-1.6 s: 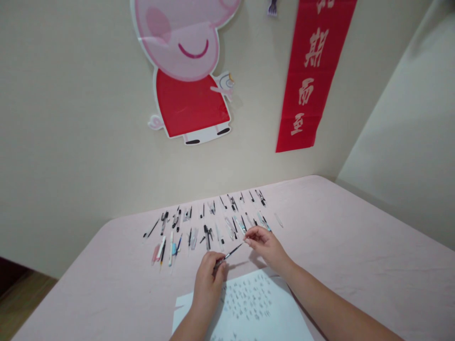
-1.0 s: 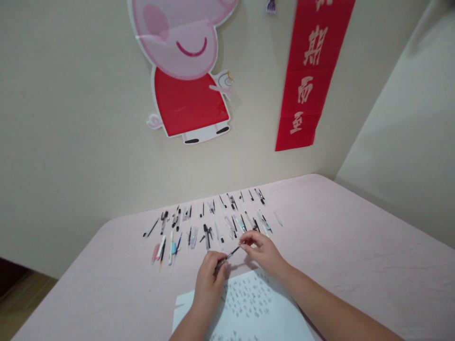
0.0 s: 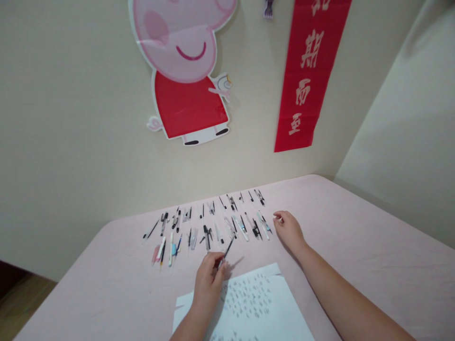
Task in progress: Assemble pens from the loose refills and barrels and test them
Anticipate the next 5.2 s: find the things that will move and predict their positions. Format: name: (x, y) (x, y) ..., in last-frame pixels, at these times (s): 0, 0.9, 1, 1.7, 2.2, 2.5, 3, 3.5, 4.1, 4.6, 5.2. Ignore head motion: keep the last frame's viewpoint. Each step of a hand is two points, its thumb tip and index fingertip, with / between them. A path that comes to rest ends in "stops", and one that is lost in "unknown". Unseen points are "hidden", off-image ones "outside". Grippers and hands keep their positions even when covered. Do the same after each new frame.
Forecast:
translucent pen barrel: (277, 219) (261, 217) (255, 224) (245, 239) (245, 239) (244, 240) (240, 246) (234, 250) stops
right hand: (274, 219)/(272, 216) (259, 224)/(258, 227) (255, 228)/(255, 232) (250, 234)/(250, 238) (251, 234)/(250, 238) (250, 233)/(249, 238) (245, 241)/(244, 243) (241, 247)/(241, 244) (241, 249)/(241, 248) (243, 244)/(252, 258) (244, 248)/(251, 255)

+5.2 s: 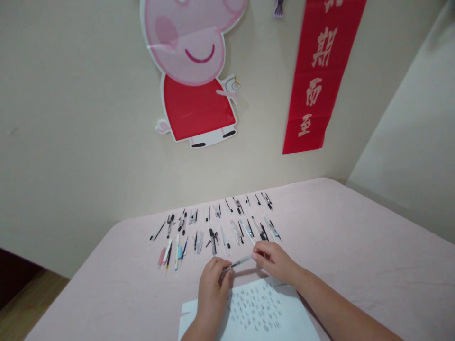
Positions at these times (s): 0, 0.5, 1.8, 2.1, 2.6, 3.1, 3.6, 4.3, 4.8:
black-ink gel pen with refill: (232, 266) (232, 267) (235, 271) (238, 272) (234, 272) (234, 273) (238, 281) (230, 277) (236, 273)
translucent pen barrel: (245, 260) (245, 259) (245, 264) (248, 259) (244, 262) (242, 261) (243, 265) (233, 265) hidden
left hand: (229, 271)/(232, 268) (228, 272)/(232, 269) (233, 276)/(235, 276) (239, 277)/(240, 275) (234, 276)/(235, 278) (234, 279)/(238, 269) (245, 295)/(251, 286) (226, 289)/(238, 291) (234, 294)/(243, 271)
right hand: (252, 255)/(259, 262) (252, 259)/(256, 260) (251, 256)/(257, 263) (253, 253)/(244, 248) (250, 255)/(243, 255) (248, 251)/(241, 250) (242, 250)/(241, 259) (240, 273)/(230, 256) (244, 275)/(228, 250)

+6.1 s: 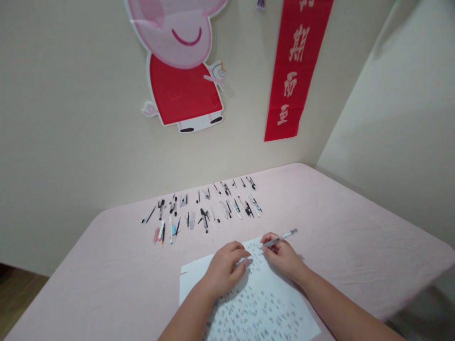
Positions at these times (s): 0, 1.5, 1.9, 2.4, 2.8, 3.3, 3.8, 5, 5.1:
black-ink gel pen with refill: (279, 239) (278, 243) (278, 243) (278, 244) (278, 244) (284, 241) (276, 255) (246, 230) (256, 213)
left hand: (246, 261)/(252, 259) (260, 286)/(265, 264) (260, 286)/(265, 264) (260, 286)/(265, 264) (259, 286)/(265, 264) (259, 286)/(265, 264) (249, 265)/(254, 255) (235, 249)/(238, 230) (236, 250)/(241, 235)
right hand: (262, 248)/(263, 247) (267, 253)/(266, 255) (267, 252)/(265, 255) (269, 254)/(265, 256) (269, 255)/(266, 257) (267, 246)/(266, 248) (263, 248)/(255, 237) (254, 240)/(251, 241) (261, 219)/(258, 219)

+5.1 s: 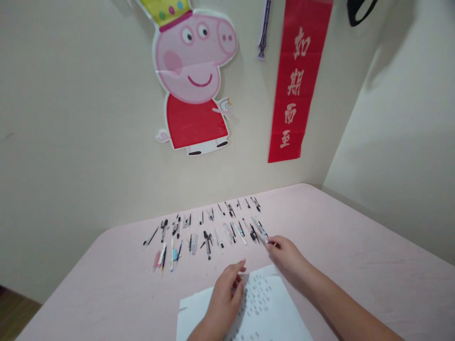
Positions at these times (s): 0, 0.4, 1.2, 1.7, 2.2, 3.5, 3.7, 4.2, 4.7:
black-ink gel pen with refill: (262, 239) (270, 203) stops
white pen barrel: (260, 231) (260, 231) (260, 231) (260, 231) (261, 232) (223, 271) (217, 266) (220, 255) (219, 256)
left hand: (241, 282)/(247, 265) (243, 289)/(251, 286) (244, 288)/(252, 285) (243, 289)/(252, 285) (243, 288)/(252, 286) (219, 257)/(222, 261) (217, 255)/(221, 259) (221, 260)/(224, 260) (216, 262)/(220, 261)
right hand: (268, 245)/(264, 245) (279, 212)/(277, 214) (272, 207)/(273, 208) (271, 217)/(270, 212) (264, 238)/(266, 239) (251, 243)/(250, 247) (269, 231)/(265, 228) (271, 233)/(269, 231) (265, 231)/(261, 230)

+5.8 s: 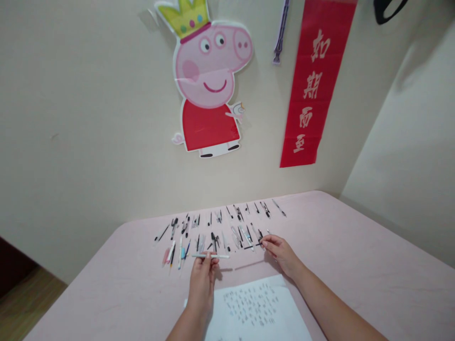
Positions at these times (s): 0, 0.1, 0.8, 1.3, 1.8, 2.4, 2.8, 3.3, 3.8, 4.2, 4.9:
white pen barrel: (211, 256) (212, 256) (213, 256) (213, 256) (225, 259) stops
black pen refill: (253, 246) (254, 246) (253, 247) (248, 248) (245, 259) hidden hidden hidden hidden hidden hidden
left hand: (211, 252)/(211, 254) (211, 253)/(210, 255) (210, 256)/(211, 255) (211, 256)/(212, 255) (224, 261)/(225, 257) stops
right hand: (262, 242)/(261, 244) (262, 242)/(261, 244) (261, 243)/(261, 244) (259, 244)/(259, 246) (243, 260)/(248, 262) (263, 243)/(259, 239) (270, 240)/(264, 234) (272, 241)/(264, 240) (270, 239)/(263, 235) (271, 240)/(264, 237) (275, 239)/(271, 240)

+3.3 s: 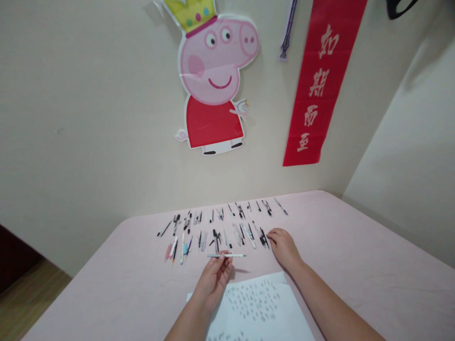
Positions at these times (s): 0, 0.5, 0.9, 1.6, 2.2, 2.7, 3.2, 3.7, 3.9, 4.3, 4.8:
small pen tip cone: hidden (269, 232) (269, 234) (274, 237) (255, 246) (248, 253) (246, 255) stops
right hand: (273, 239)/(265, 238) (272, 237)/(265, 233) (272, 238)/(265, 235) (276, 238)/(273, 238) (258, 247)/(255, 248) (250, 255)/(249, 255) (247, 257)/(246, 260) stops

